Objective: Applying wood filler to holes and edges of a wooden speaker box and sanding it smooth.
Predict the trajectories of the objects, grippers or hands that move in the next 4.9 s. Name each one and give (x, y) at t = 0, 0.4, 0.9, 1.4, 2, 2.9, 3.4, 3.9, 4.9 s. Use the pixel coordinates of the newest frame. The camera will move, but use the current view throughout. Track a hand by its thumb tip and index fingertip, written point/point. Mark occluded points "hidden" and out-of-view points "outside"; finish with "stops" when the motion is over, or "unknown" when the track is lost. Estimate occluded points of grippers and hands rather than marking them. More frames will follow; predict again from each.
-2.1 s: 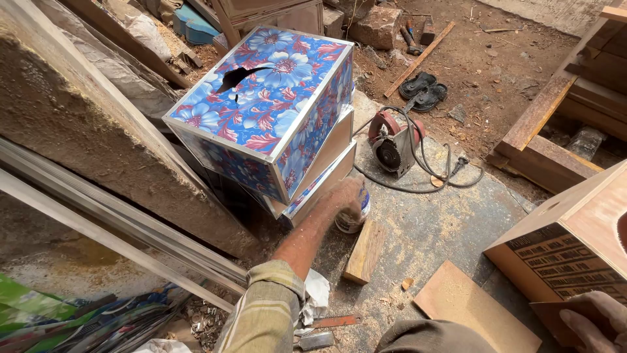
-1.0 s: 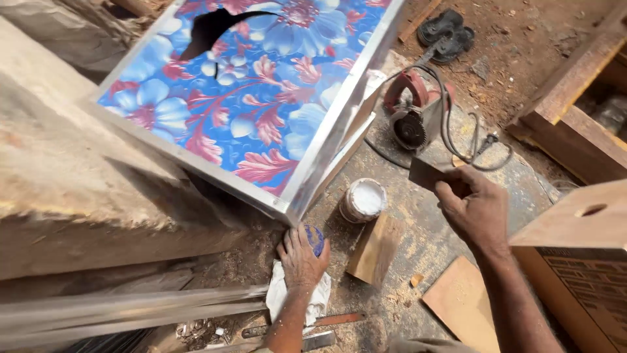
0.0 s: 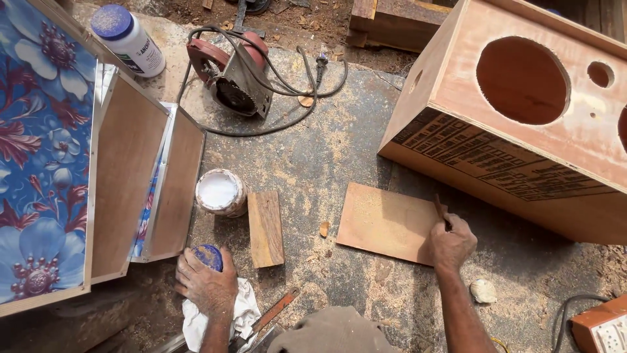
dusty blue jar lid: (206, 260) (207, 261) (208, 259) (209, 259) (217, 260) (217, 258) (218, 262) (238, 186) (224, 205)
flat brown filler scraper: (440, 209) (386, 191) (432, 229) (381, 239) (248, 177) (288, 194) (419, 219) (419, 225) (403, 239)
left hand: (223, 250)/(185, 248) (223, 252)/(185, 251) (225, 249)/(187, 247) (226, 251)/(187, 249) (227, 252)/(187, 253) (229, 251)/(190, 250) (244, 257)/(197, 250) (275, 206)/(227, 171) (475, 255)/(466, 188)
right hand: (444, 221)/(447, 215) (398, 196)/(396, 193) (426, 241)/(429, 241) (394, 243)/(398, 235) (264, 182)/(263, 168) (281, 175)/(282, 182) (436, 232)/(430, 218) (436, 238)/(424, 231) (417, 249)/(400, 245)

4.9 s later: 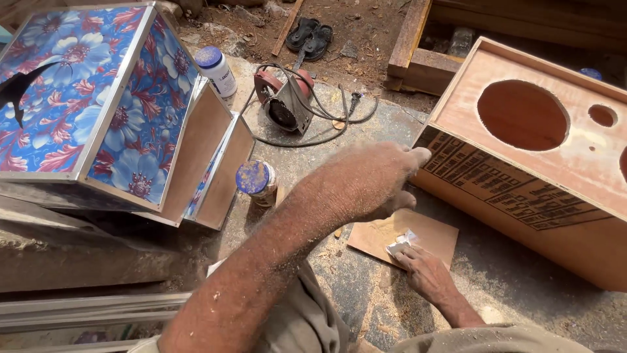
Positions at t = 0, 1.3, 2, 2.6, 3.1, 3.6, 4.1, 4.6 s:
flat brown filler scraper: (399, 251) (416, 264) (404, 265) (399, 244) (405, 247) (419, 260) (407, 237) (415, 241)
left hand: (409, 209)/(412, 166) (390, 206)/(382, 182) (395, 209)/(391, 190) (392, 205)/(398, 188) (402, 210)/(404, 192) (400, 210)/(392, 193) (400, 209)/(395, 187) (409, 216)/(406, 197)
right hand: (410, 262)/(396, 256) (424, 281)/(415, 271) (404, 283)/(402, 272) (408, 253)/(399, 239) (419, 259)/(403, 256) (428, 270)/(423, 270) (424, 257)/(411, 234) (428, 249)/(416, 242)

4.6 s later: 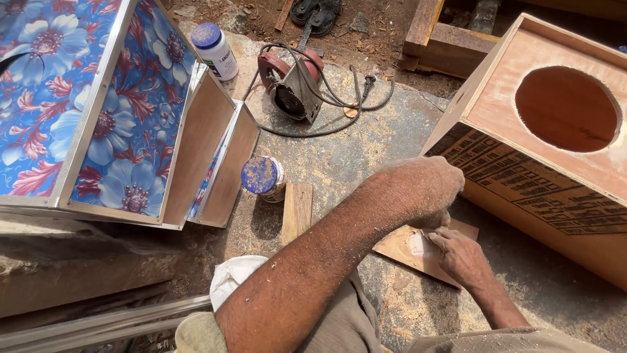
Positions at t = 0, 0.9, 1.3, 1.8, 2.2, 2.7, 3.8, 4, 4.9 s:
flat brown filler scraper: (430, 234) (468, 268) (417, 243) (428, 248) outside outside outside (604, 117) (448, 80)
small plywood mixing board: (423, 249) (423, 249) (405, 253) (367, 199) stops
wooden speaker box: (549, 152) (549, 152) (549, 152) (549, 152) outside (607, 165) (575, 194) stops
left hand: (436, 225)/(431, 202) (435, 226)/(428, 197) (434, 223)/(427, 197) (457, 232)/(460, 210) (510, 200)/(511, 191) (613, 145)/(557, 143) outside/(615, 151) (625, 134)/(605, 143) (452, 86)/(449, 101)
right hand: (445, 243)/(431, 235) (481, 263)/(475, 261) (427, 257)/(426, 245) (439, 255)/(434, 245) outside outside outside/(626, 134) (603, 136)/(590, 134) (489, 74)/(506, 68)

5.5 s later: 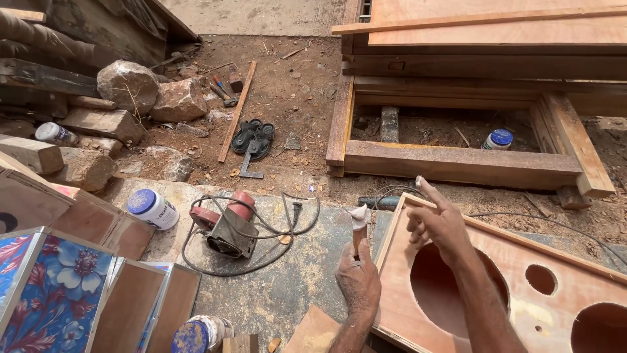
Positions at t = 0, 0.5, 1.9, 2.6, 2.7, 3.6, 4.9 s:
flat brown filler scraper: (360, 228) (363, 231) (362, 232) (354, 231) (357, 232) (390, 208) (406, 200)
left hand: (363, 245)/(354, 251) (367, 246)/(355, 249) (367, 245)/(366, 253) (363, 246)/(364, 254) (364, 246)/(364, 255) (400, 225)/(405, 232) (409, 214)/(410, 217)
right hand: (412, 217)/(421, 183) (426, 227)/(415, 206) (396, 264)/(402, 236) (382, 287)/(383, 272) (383, 297)/(380, 296) (404, 329)/(413, 285) outside/(380, 336)

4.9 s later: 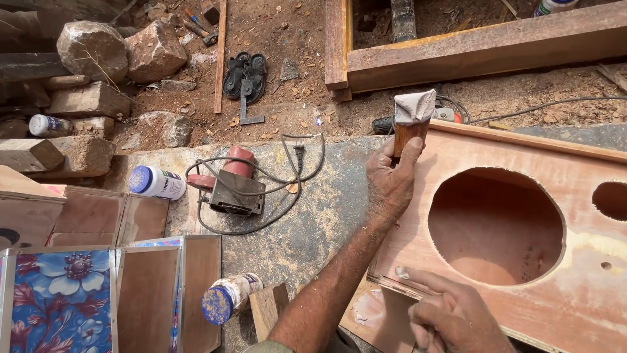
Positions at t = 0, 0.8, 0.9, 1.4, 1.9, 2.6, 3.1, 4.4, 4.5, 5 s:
flat brown filler scraper: (411, 121) (424, 126) (429, 124) (427, 124) (439, 130) (437, 125) (438, 136) outside outside (462, 211)
left hand: (417, 141)/(421, 142) (424, 145)/(421, 156) (429, 147)/(422, 160) (435, 148)/(431, 153) (435, 151)/(434, 153) (438, 149)/(432, 154) (438, 160)/(433, 157) outside outside (461, 238)/(456, 232)
right hand: (414, 312)/(397, 284) (453, 313)/(435, 303) (472, 312)/(448, 299) (440, 191)/(429, 136) (416, 325)/(400, 282) (434, 335)/(403, 279) outside outside outside outside

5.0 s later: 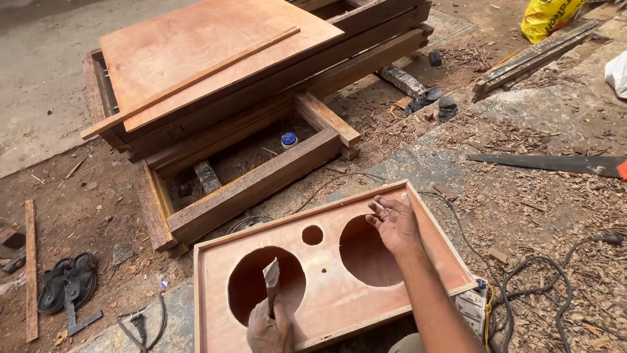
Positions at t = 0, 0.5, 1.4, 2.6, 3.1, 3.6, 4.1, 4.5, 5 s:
flat brown filler scraper: (271, 283) (279, 290) (287, 284) (287, 268) (269, 279) (256, 286) (261, 275) (264, 276) (267, 278)
left hand: (278, 302)/(276, 300) (286, 301)/(285, 296) (291, 301)/(290, 298) (298, 281)/(302, 286) (278, 288)/(284, 295) (262, 299)/(266, 296) (272, 288)/(281, 296) (272, 288)/(285, 293) (276, 288)/(280, 289)
right hand: (383, 205)/(402, 197) (389, 191)/(412, 188) (335, 234)/(346, 209) (273, 300)/(282, 264) (295, 231)/(273, 218) (295, 229)/(273, 222) (291, 274)/(292, 244) (270, 313)/(272, 280) (321, 232)/(297, 221)

